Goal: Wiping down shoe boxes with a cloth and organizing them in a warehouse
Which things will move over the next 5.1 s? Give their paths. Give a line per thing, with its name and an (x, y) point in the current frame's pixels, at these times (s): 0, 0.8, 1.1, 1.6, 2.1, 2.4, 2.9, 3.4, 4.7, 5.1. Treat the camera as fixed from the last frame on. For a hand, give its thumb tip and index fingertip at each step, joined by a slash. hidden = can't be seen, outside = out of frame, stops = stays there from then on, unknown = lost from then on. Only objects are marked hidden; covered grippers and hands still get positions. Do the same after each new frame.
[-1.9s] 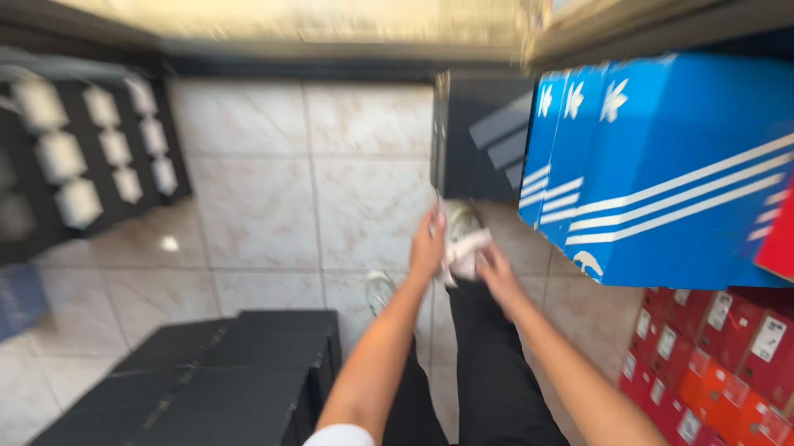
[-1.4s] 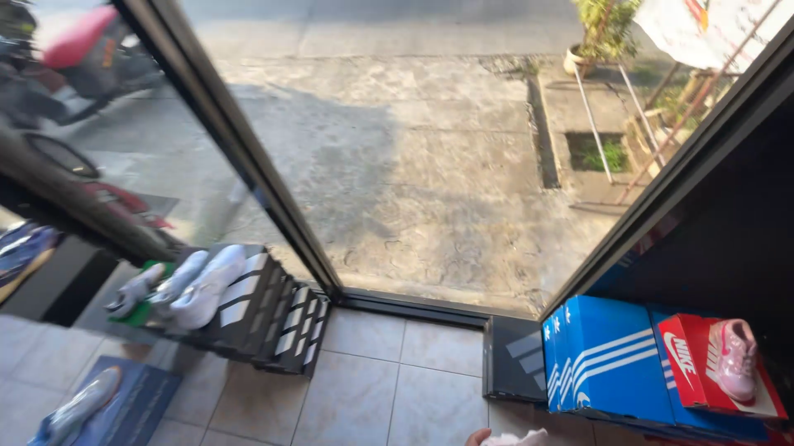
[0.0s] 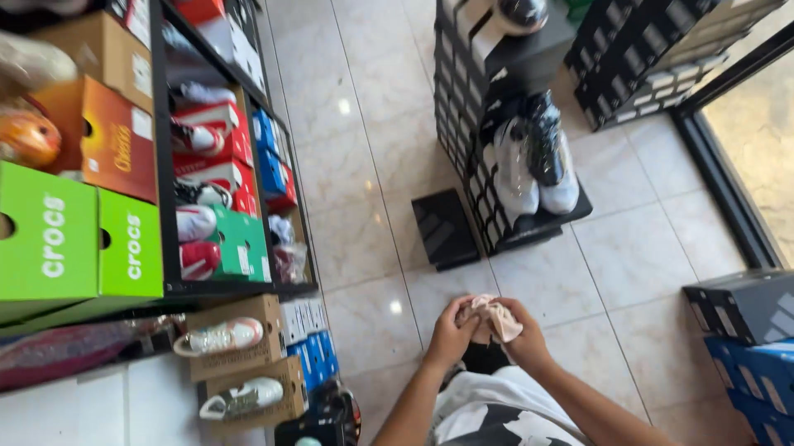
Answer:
pale pink cloth: (489, 317) (444, 222) (441, 236) (438, 200) (441, 221) (463, 206) (482, 244) (464, 229) (448, 211) (431, 207)
black Adidas shoe box: (445, 227) (445, 227) (450, 223) (455, 232) (455, 232) (454, 237) (458, 237) (452, 235) (443, 232) (442, 229)
left hand: (477, 321)/(475, 300) (419, 223)/(416, 218) (426, 197)/(418, 193) (423, 195)/(424, 196) (424, 195)/(423, 203) (431, 198)/(421, 203) (433, 198)/(423, 204) (433, 199)/(423, 205) (423, 203)/(418, 205) (412, 203)/(411, 198)
right hand: (492, 324)/(492, 305) (437, 239)/(446, 218) (439, 248)/(435, 234) (432, 216)/(433, 200) (431, 231)/(431, 216) (462, 192)/(466, 199) (479, 226)/(480, 237) (457, 234)/(462, 222) (442, 221)/(444, 207) (428, 198)/(430, 191)

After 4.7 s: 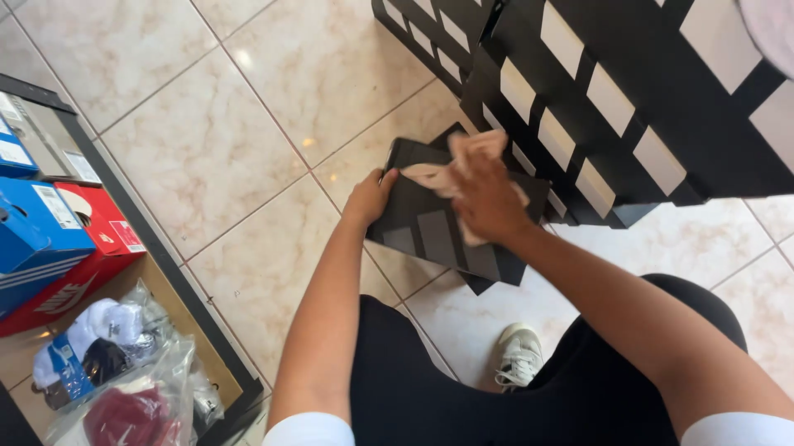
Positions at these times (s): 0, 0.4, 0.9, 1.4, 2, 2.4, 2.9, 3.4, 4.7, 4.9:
pale pink cloth: (462, 173) (420, 176) (431, 207) (525, 212) (473, 274) (441, 168) (506, 216) (577, 191) (388, 145) (446, 82)
black Adidas shoe box: (453, 213) (453, 210) (438, 210) (438, 205) (447, 194) (463, 211) (464, 210) (461, 215) (460, 187) (462, 183)
left hand: (396, 172)/(386, 176) (377, 182)/(368, 170) (360, 194)/(355, 182) (363, 196)/(354, 185) (371, 196)/(356, 180) (391, 188)/(379, 166) (390, 188)/(380, 169) (370, 222)/(384, 191) (315, 152)/(331, 149) (321, 159)/(351, 162)
right hand: (455, 198)/(449, 167) (406, 159)/(405, 140) (424, 227)/(417, 197) (520, 198)/(524, 170) (474, 266)/(476, 261) (414, 147)/(424, 153) (504, 252)/(491, 218) (586, 202)/(578, 178) (405, 173)/(397, 141) (437, 110)/(438, 87)

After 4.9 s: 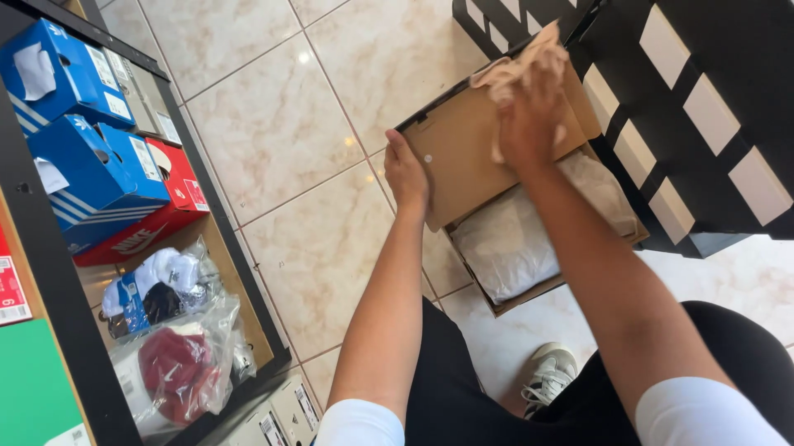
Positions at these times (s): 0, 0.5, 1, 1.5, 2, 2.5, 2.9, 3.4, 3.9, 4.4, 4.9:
pale pink cloth: (521, 77) (476, 101) (631, 365) (572, 258) (597, 360) hidden hidden hidden outside outside outside
black Adidas shoe box: (521, 180) (522, 170) (539, 224) (515, 213) (519, 261) hidden hidden hidden outside outside outside
left hand: (389, 135)/(413, 145) (387, 124)/(405, 133) (469, 173)/(457, 196) (491, 215)/(475, 188) (484, 302)/(421, 237) unknown
right hand: (507, 104)/(511, 81) (472, 127)/(480, 97) (596, 328)/(616, 346) (547, 220)/(569, 238) (617, 312)/(596, 298) unknown

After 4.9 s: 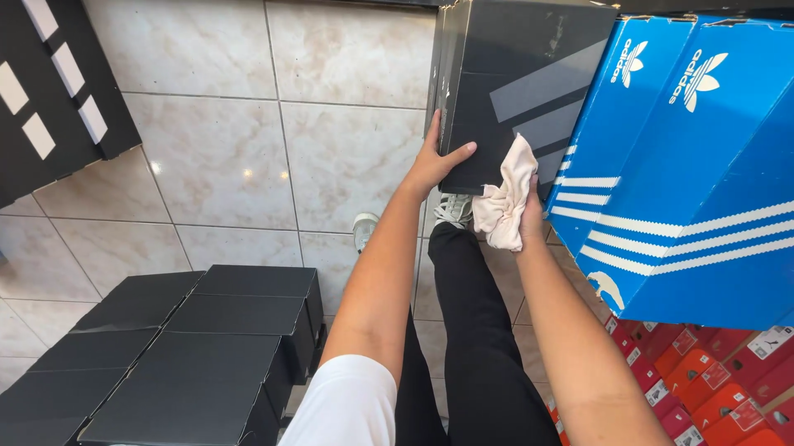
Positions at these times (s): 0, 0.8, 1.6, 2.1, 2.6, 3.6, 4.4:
pale pink cloth: (506, 196) (393, 207) outside outside outside (302, 364) (259, 342)
black Adidas shoe box: (521, 99) (360, 140) (363, 131) (363, 131) (363, 131) hidden hidden
left hand: (482, 141)/(445, 107) (334, 174)/(317, 152) outside outside outside (260, 359)/(243, 366) (252, 372)/(244, 369)
right hand: (536, 172)/(516, 169) (394, 190)/(400, 184) outside outside outside (306, 366)/(288, 355) (248, 344)/(247, 333)

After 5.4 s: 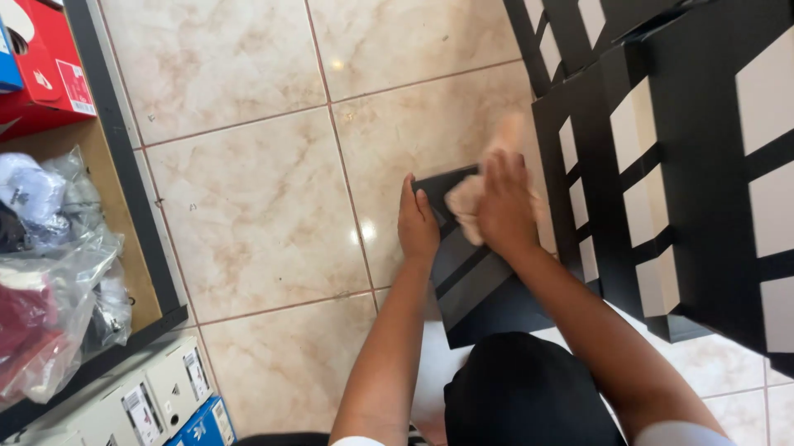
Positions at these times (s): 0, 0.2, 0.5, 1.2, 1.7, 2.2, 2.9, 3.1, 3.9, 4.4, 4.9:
pale pink cloth: (486, 192) (460, 281) (467, 174) (493, 161) (512, 238) (475, 271) (432, 239) (467, 192) (485, 232) (520, 192) (445, 260)
black Adidas shoe box: (484, 254) (473, 241) (470, 237) (461, 231) (430, 212) (412, 195) (438, 171) (432, 173) (423, 169) (418, 171) (433, 203)
left hand: (421, 193)/(409, 173) (412, 186)/(401, 166) (410, 174)/(399, 158) (404, 162)/(397, 147) (346, 181)/(345, 182) (355, 157)/(338, 135) (390, 165)/(360, 175) (388, 168)/(359, 183) (403, 212)/(389, 217) (395, 206)/(363, 186) (381, 212)/(372, 199)
right hand: (481, 195)/(486, 161) (458, 297)/(445, 262) (446, 195)/(469, 147) (493, 159)/(499, 154) (502, 243)/(530, 225) (471, 267)/(469, 269) (424, 239)/(432, 231) (472, 183)/(483, 185) (479, 227)/(497, 233) (512, 203)/(517, 198) (446, 259)/(433, 249)

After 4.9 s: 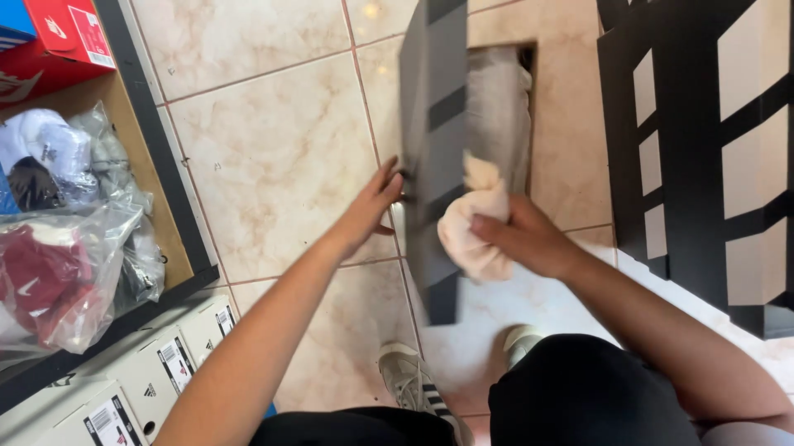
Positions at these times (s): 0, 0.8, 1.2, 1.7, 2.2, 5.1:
pale pink cloth: (476, 227) (318, 125) (348, 94) (360, 88) (551, 262) hidden
black Adidas shoe box: (465, 161) (404, 157) (404, 152) (412, 153) (413, 151) hidden
left hand: (404, 171)/(395, 156) (290, 176)/(263, 134) (303, 181)/(269, 134) (299, 181)/(265, 137) (320, 166)/(288, 108) unknown
right hand: (477, 226)/(462, 214) (334, 176)/(308, 128) (350, 119)/(348, 80) (356, 113)/(350, 68) (545, 206)/(514, 222) unknown

